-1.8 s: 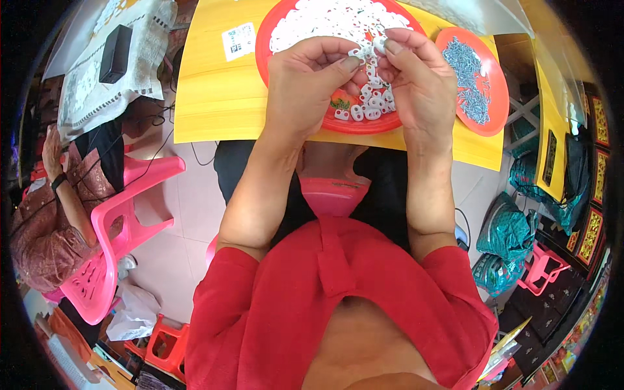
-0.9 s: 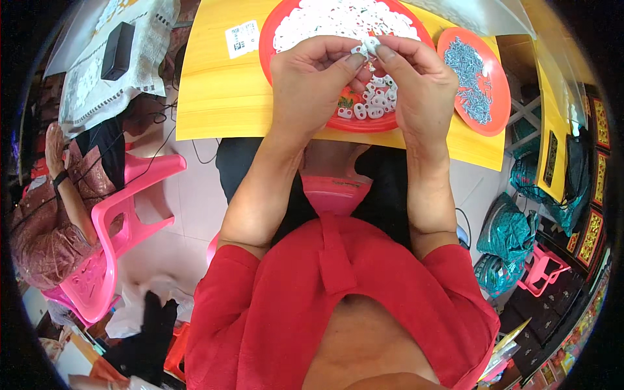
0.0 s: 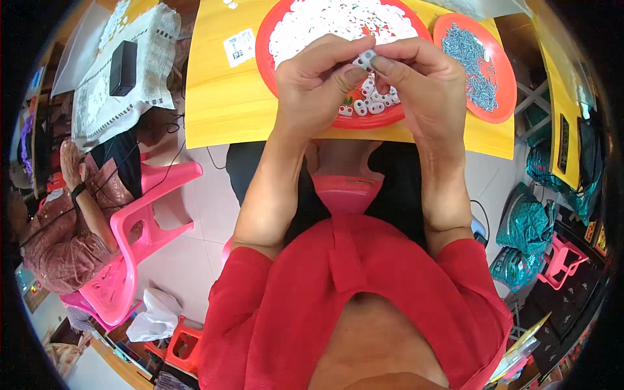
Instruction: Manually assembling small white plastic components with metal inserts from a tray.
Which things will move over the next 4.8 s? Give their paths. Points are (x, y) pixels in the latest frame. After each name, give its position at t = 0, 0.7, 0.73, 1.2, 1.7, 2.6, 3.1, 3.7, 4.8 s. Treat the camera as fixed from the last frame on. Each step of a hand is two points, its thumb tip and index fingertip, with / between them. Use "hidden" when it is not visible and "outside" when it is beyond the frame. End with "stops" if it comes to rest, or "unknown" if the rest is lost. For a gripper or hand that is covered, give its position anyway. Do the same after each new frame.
white plastic shell half: (361, 62) (361, 59) (359, 58) (365, 45) hidden hidden hidden hidden hidden
white plastic shell half: (368, 58) (365, 57) (363, 55) (369, 43) hidden hidden hidden hidden hidden
left hand: (371, 72)/(374, 45) (368, 68)/(370, 42) (367, 67)/(370, 39) (355, 68)/(352, 34) (326, 72)/(325, 62) (323, 59)/(325, 49) (344, 73)/(352, 64) (337, 75)/(345, 67) (339, 71)/(335, 65)
right hand: (380, 63)/(378, 49) (377, 62)/(372, 53) (378, 60)/(372, 49) (388, 49)/(380, 34) unknown

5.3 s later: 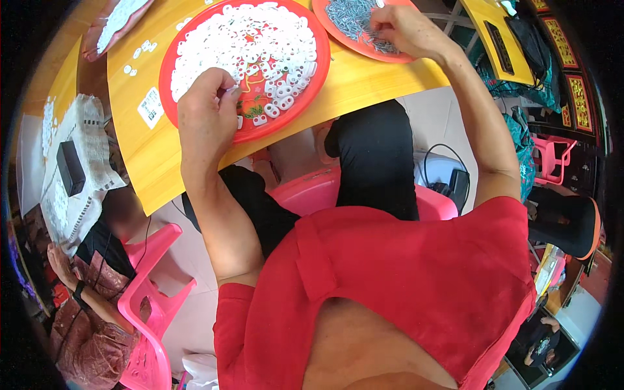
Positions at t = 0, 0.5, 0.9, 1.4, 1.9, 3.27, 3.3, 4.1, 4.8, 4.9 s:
white plastic shell half: (233, 89) (231, 90) (227, 83) (235, 70) (233, 68) (223, 69) (216, 70) (208, 71) (200, 72) (219, 67)
white plastic shell half: hidden hidden hidden hidden hidden hidden hidden (229, 81) (239, 60) (239, 57)
small metal insert: hidden hidden hidden hidden (240, 66) (234, 69) (227, 71) hidden hidden (232, 74)
left hand: (236, 92)/(230, 88) (235, 93)/(229, 89) (233, 83)/(227, 82) (234, 79)/(229, 68) (235, 72)/(232, 61) (229, 72)/(221, 64) (221, 71)/(213, 63) (165, 80)/(161, 71) (202, 75)/(200, 63) (218, 72)/(216, 58)
right hand: (388, 35)/(384, 29) (392, 40)/(395, 39) (390, 31)/(390, 32) (349, 8)/(343, 10) (243, 53)/(238, 57) (258, 43)/(248, 40) (264, 37)/(254, 35) (236, 72)/(227, 68) (249, 66)/(242, 62) (250, 63)/(241, 58)

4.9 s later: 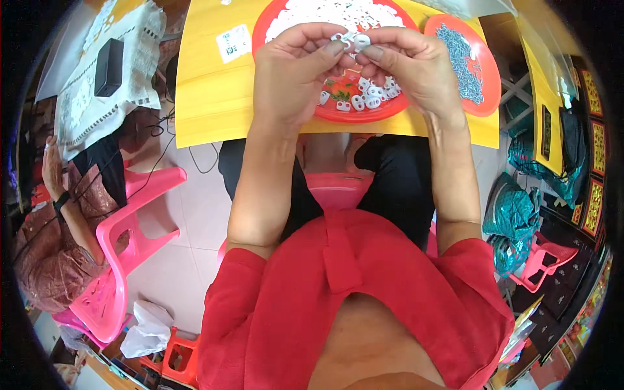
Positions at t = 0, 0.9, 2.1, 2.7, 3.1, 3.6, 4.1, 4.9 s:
white plastic shell half: (342, 40) (358, 46) (365, 55) (368, 65) (368, 52) hidden hidden hidden
white plastic shell half: (362, 42) (380, 44) (373, 51) (373, 63) (373, 48) hidden hidden hidden
small metal insert: (351, 53) (367, 55) hidden hidden hidden hidden hidden hidden
left hand: (340, 44)/(342, 30) (357, 51)/(360, 35) (371, 63)/(375, 37) (377, 72)/(380, 51) (361, 56)/(359, 26) (329, 73)/(330, 61) (323, 54)/(324, 47) (347, 54)/(346, 37)
right hand: (371, 53)/(361, 44) (391, 49)/(381, 30) (389, 56)/(386, 48) (385, 66)/(383, 60) (391, 53)/(384, 45) outside (494, 61)/(493, 57) (482, 89)/(481, 84)

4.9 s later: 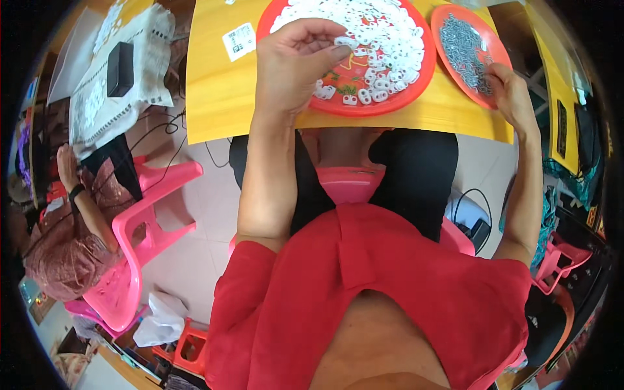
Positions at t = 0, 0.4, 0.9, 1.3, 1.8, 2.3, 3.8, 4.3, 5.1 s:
white plastic shell half: (344, 43) (342, 53) hidden hidden hidden hidden (340, 39) (333, 37) (331, 37)
left hand: (348, 47)/(345, 29) (334, 53)/(341, 41) (310, 61)/(312, 51) (314, 39)/(317, 33) (318, 38)/(320, 33) (318, 40)/(319, 32) (338, 40)/(339, 30) (329, 40)/(330, 29) (327, 39)/(329, 31)
right hand: (493, 79)/(491, 73) (496, 78)/(492, 71) (497, 79)/(495, 72) (506, 83)/(507, 87) (478, 86)/(480, 86) (493, 85)/(493, 83) (491, 56)/(491, 62) (490, 61)/(487, 57) (465, 71)/(467, 68)

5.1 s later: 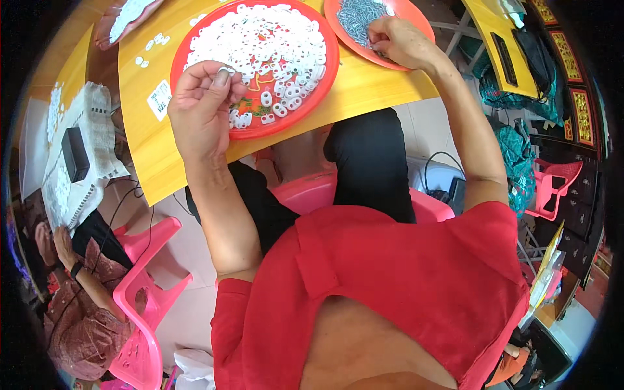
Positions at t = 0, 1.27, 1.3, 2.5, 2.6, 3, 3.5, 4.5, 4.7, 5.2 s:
white plastic shell half: (227, 70) (230, 73) (230, 73) (230, 72) (228, 72) (238, 69) (246, 69) (247, 72) (247, 70) (241, 68)
left hand: (225, 74)/(224, 65) (228, 80)/(225, 63) (228, 80)/(225, 63) (227, 80)/(223, 63) (227, 80)/(223, 63) (236, 76)/(232, 62) (245, 73)/(242, 61) (249, 71)/(248, 65) (248, 69)/(247, 64) (241, 67)/(240, 62)
right hand: (380, 44)/(381, 40) (389, 29)/(383, 20) (385, 36)/(379, 29) (382, 45)/(380, 39) (385, 43)/(385, 39) (393, 22)/(396, 25) (298, 37)/(292, 44) (256, 58)/(254, 65) (255, 58)/(252, 63) (254, 55)/(246, 55)

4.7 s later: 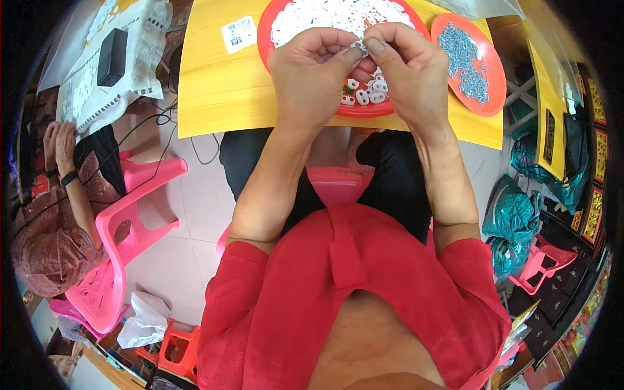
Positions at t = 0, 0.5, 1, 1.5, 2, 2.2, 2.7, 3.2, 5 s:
white plastic shell half: (358, 47) (354, 42) (353, 41) (354, 39) (353, 39) (363, 43) (369, 47) (371, 49) (363, 45)
small metal insert: (366, 48) (363, 42) (362, 41) (368, 39) (372, 48) (373, 51) (376, 57) (379, 60) (370, 59)
left hand: (360, 46)/(361, 41) (356, 41)/(356, 36) (356, 44)/(356, 34) (353, 43)/(354, 32) (353, 42)/(354, 33) (363, 48)/(364, 36) (369, 50)/(371, 40) (371, 53)/(374, 43) (362, 46)/(364, 38)
right hand: (374, 41)/(368, 43) (376, 37)/(367, 34) (375, 38)/(366, 32) (384, 33)/(373, 27) (401, 38)/(393, 30) (389, 47)/(382, 39) (388, 47)/(381, 45) (385, 47)/(381, 49) (382, 42)/(373, 46)

